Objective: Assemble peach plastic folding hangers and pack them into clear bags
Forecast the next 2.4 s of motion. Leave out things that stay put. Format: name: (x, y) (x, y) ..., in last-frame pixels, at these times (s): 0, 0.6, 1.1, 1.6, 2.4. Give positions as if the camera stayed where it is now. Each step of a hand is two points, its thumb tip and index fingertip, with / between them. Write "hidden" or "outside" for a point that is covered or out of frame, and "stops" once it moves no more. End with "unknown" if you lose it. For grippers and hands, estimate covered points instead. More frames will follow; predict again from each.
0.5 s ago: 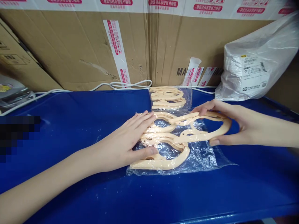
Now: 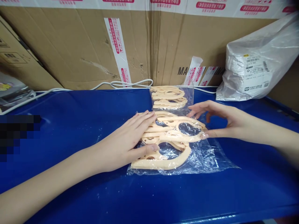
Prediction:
peach folding hanger: (177, 128) (168, 129) (163, 129) (165, 129) hidden
clear plastic bag: (180, 146) (180, 145) (180, 145) (184, 143) (193, 146)
bunch of peach folding hangers: (161, 147) (163, 148) (165, 148) (164, 145) (175, 139)
left hand: (159, 149)/(158, 116) (161, 146)/(161, 117) (164, 149)/(163, 118) (173, 158)/(176, 124) (200, 154)/(215, 121)
right hand: (200, 136)/(187, 113) (193, 139)/(182, 118) (188, 137)/(180, 116) (205, 117)/(201, 99) (199, 128)/(191, 93)

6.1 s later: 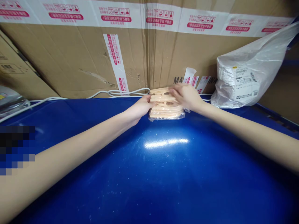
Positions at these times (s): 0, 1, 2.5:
clear plastic bag: (169, 98) (175, 102) (175, 102)
bunch of peach folding hangers: (166, 98) (171, 102) (171, 102)
left hand: (158, 104)/(162, 97) (166, 164)/(165, 139) (165, 167)/(165, 142)
right hand: (170, 90)/(169, 87) (183, 166)/(170, 137) unknown

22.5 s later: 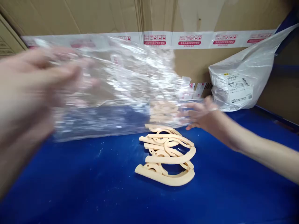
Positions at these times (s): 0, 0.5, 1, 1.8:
clear plastic bag: hidden hidden (264, 122) (255, 116)

